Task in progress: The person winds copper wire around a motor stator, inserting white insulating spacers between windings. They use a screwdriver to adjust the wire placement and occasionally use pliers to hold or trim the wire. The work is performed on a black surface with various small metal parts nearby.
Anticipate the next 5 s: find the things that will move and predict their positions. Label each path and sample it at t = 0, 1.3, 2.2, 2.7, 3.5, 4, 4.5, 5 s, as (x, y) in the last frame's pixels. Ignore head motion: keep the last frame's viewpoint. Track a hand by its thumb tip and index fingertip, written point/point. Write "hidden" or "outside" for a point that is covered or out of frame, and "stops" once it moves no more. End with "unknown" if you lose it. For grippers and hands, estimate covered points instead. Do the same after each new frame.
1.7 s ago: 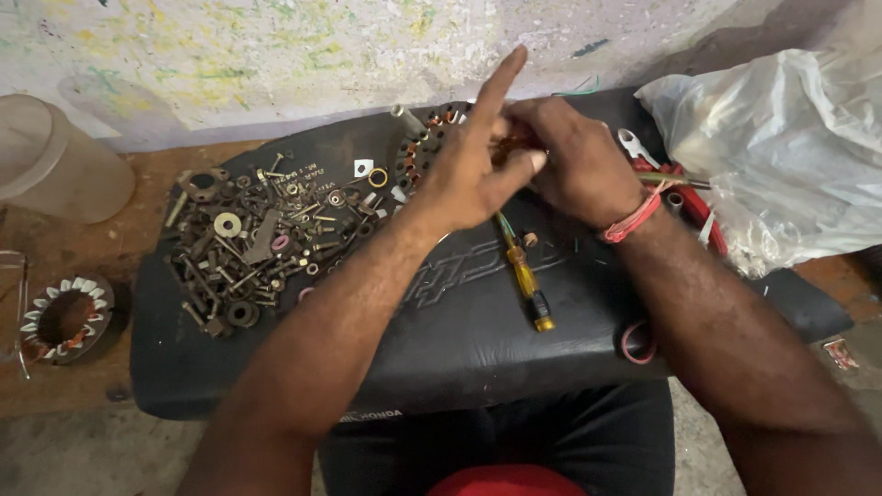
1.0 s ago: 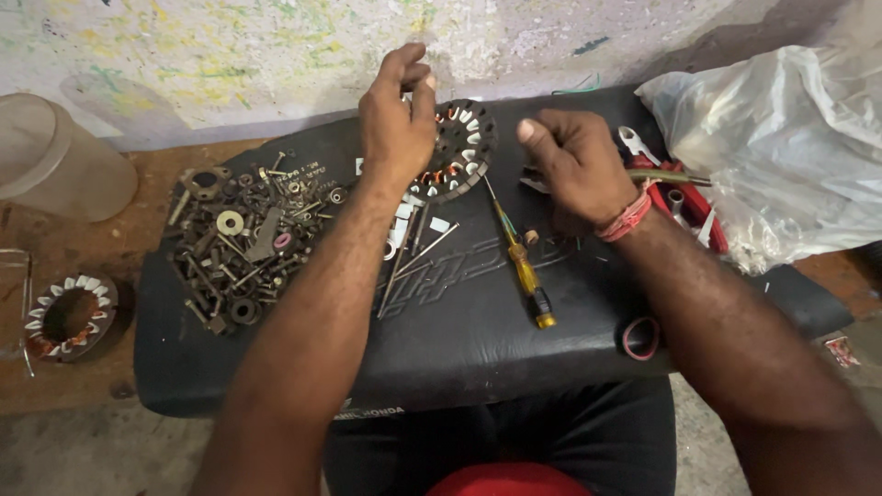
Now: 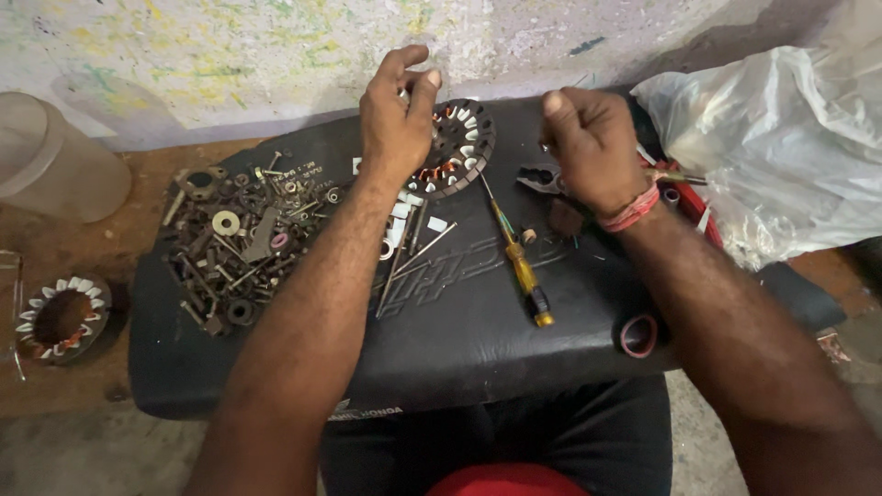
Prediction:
motor stator with steel shaft and white insulators: (448, 147) (457, 140) (470, 161) (472, 139) (462, 131) (459, 131) (460, 129) (466, 126)
left hand: (433, 77)/(424, 52) (457, 108)/(449, 86) (472, 85)/(465, 106) (480, 96)/(488, 98) (451, 64)/(453, 95) (447, 61)/(448, 94) (445, 62)/(434, 108) (450, 64)/(440, 103)
right hand: (548, 97)/(549, 141) (506, 150)/(514, 139) (522, 145)/(512, 114) (518, 122)/(512, 105) (504, 115)/(500, 120) (484, 126)/(488, 121) (489, 127)/(501, 122) (484, 133)/(492, 91)

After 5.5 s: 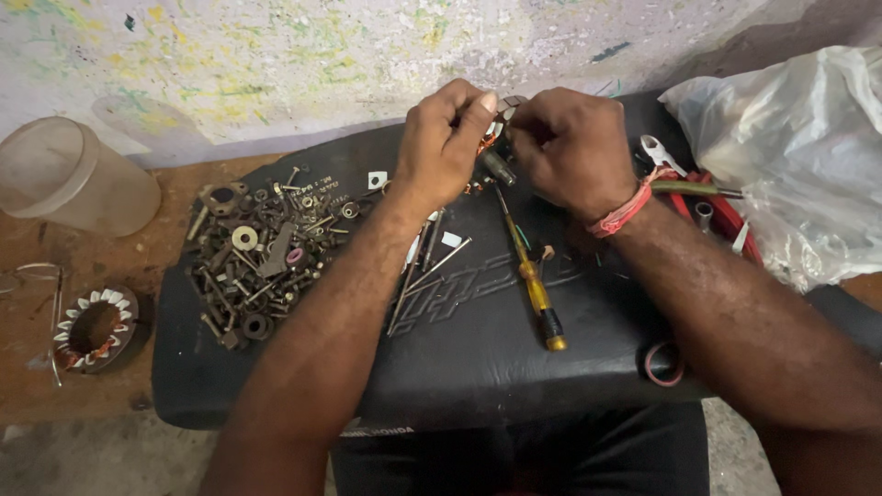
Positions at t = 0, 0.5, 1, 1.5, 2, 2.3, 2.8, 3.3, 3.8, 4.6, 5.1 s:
motor stator with steel shaft and white insulators: (485, 146) (478, 143) (484, 147) (489, 149) (482, 144) (485, 145) (490, 151) (493, 154) (482, 145) (473, 137) (459, 127)
small bundle of copper wire: hidden hidden hidden hidden hidden (530, 174) (536, 176) (551, 189) (575, 191) hidden hidden
left hand: (492, 98)/(490, 118) (468, 87)/(476, 104) (489, 102)/(483, 122) (493, 105)/(492, 118) (471, 93)/(466, 118) (476, 95)/(473, 116) (503, 122)/(497, 127) (510, 121)/(512, 129) (461, 91)/(471, 116) (475, 138)/(460, 103) (455, 116)/(440, 85)
right hand: (517, 129)/(517, 122) (526, 142)/(509, 117) (511, 139)/(518, 125) (518, 152)/(528, 144) (528, 169)/(545, 162) (531, 126)/(540, 136) (536, 127)/(548, 121) (551, 129)/(556, 135) (553, 106)/(568, 114) (608, 115)/(638, 71) (574, 153)/(574, 138)

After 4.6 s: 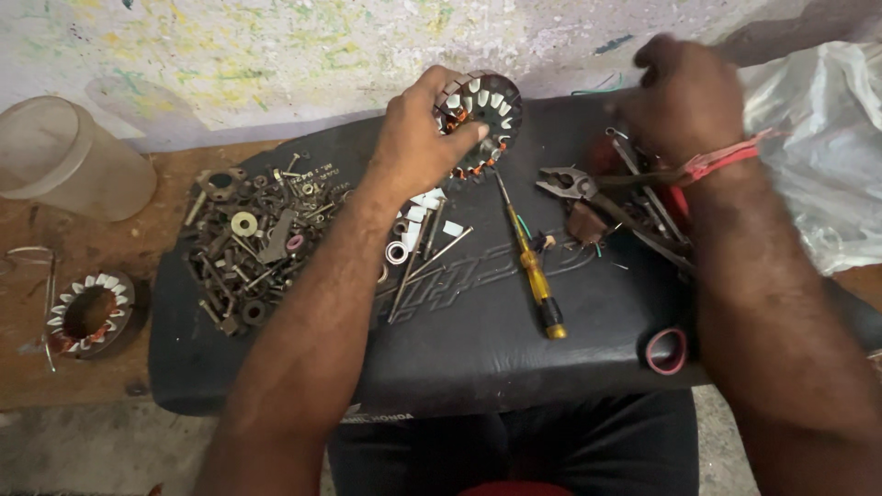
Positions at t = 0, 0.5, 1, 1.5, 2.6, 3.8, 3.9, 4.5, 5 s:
motor stator with steel shaft and white insulators: (477, 127) (463, 116) (461, 118) (491, 139) (487, 156) (480, 148) stops
left hand: (479, 127)/(464, 92) (460, 105)/(445, 73) (462, 116)/(451, 73) (498, 143)/(490, 97) (503, 115)/(498, 121) (471, 94)/(470, 78) (471, 87)/(461, 62) (474, 95)/(463, 63) (474, 102)/(458, 58)
right hand: (611, 108)/(641, 65) (576, 145)/(576, 131) (529, 167)/(527, 128) (555, 117)/(555, 87) (536, 143)/(523, 114) (553, 155)/(534, 114) (543, 177)/(529, 131) (492, 170)/(488, 158) (545, 134)/(543, 150)

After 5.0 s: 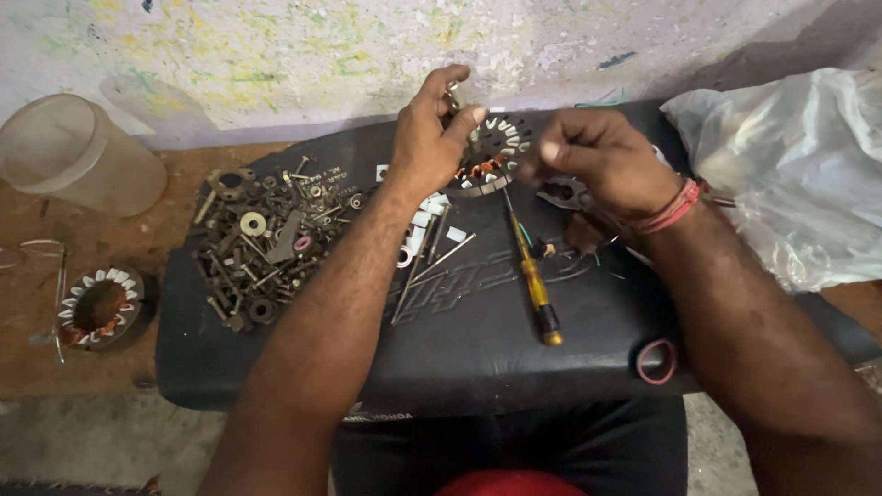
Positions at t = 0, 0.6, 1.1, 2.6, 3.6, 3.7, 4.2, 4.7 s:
left hand: (481, 111)/(466, 68) (465, 106)/(455, 75) (468, 106)/(460, 85) (489, 133)/(480, 122) stops
right hand: (549, 146)/(547, 161) (543, 212)/(542, 200) (577, 105)/(565, 131) (526, 200)/(532, 187) (531, 186)/(535, 181) (547, 155)/(555, 161) (527, 198)/(536, 177) (568, 133)/(573, 150)

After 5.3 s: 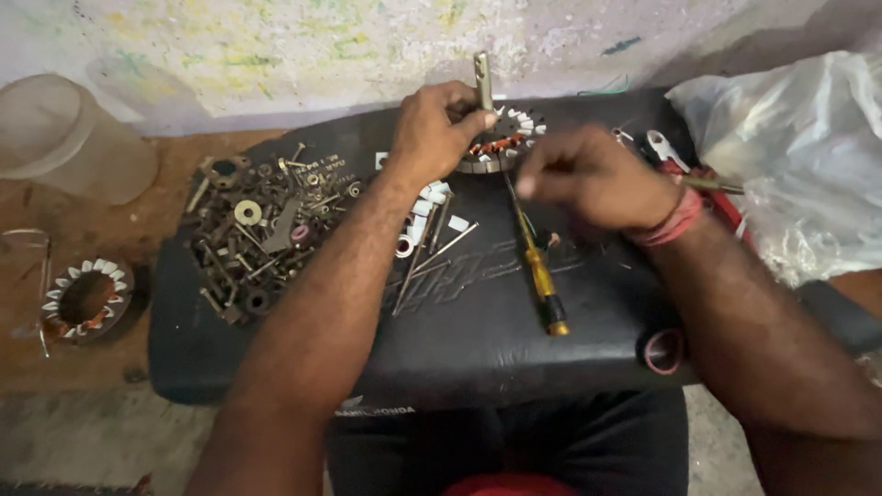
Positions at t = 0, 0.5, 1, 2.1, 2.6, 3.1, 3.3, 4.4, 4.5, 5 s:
left hand: (490, 119)/(480, 108) (496, 118)/(487, 110) (561, 155)/(541, 58) (534, 143)/(536, 146) (527, 113)/(523, 113) (557, 170)/(570, 154) (532, 130)/(540, 124) (536, 128)/(539, 132) (535, 130)/(535, 135) (533, 133)/(525, 107)
right hand: (527, 191)/(525, 190) (656, 63)/(624, 74) (590, 170)/(561, 58) (611, 109)/(616, 95) (542, 160)/(534, 104) (564, 140)/(572, 132) (547, 157)/(540, 149) (549, 145)/(546, 138) (576, 129)/(570, 77) (549, 148)/(550, 122)

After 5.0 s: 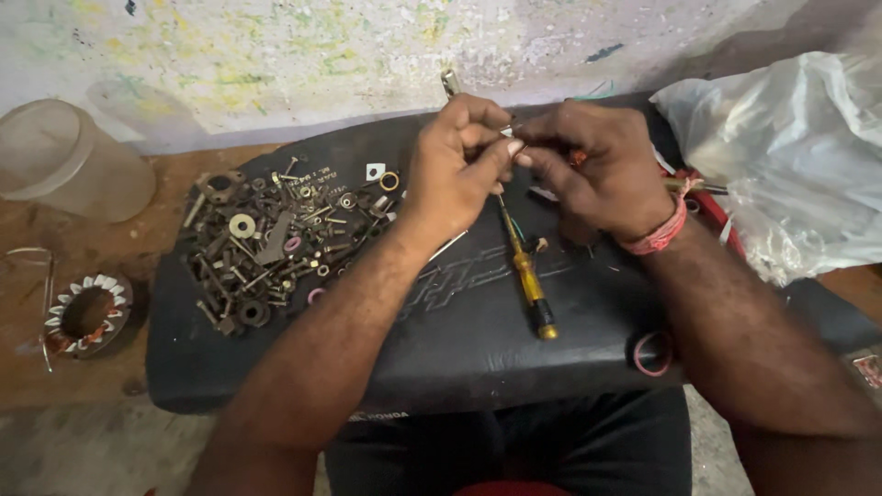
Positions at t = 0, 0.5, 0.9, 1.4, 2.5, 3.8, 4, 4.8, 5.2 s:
motor stator with steel shaft and white insulators: (470, 149) (470, 149) (470, 149) (481, 148) (473, 131) (478, 144) (475, 128) (504, 139) (515, 138)
left hand: (514, 142)/(506, 117) (525, 146)/(536, 112) (522, 146)/(537, 131) (479, 114)/(464, 106) (448, 94)/(461, 114) (464, 94)/(455, 112) (438, 74)/(456, 92) (493, 101)/(504, 102) (499, 100)/(513, 98)
right hand: (527, 156)/(527, 131) (542, 130)/(539, 101) (572, 122)/(562, 105) (597, 177)/(597, 120) (521, 149)/(538, 118) (526, 153)/(529, 145) (525, 156)/(529, 130) (551, 108)/(540, 86) (531, 133)/(546, 93)

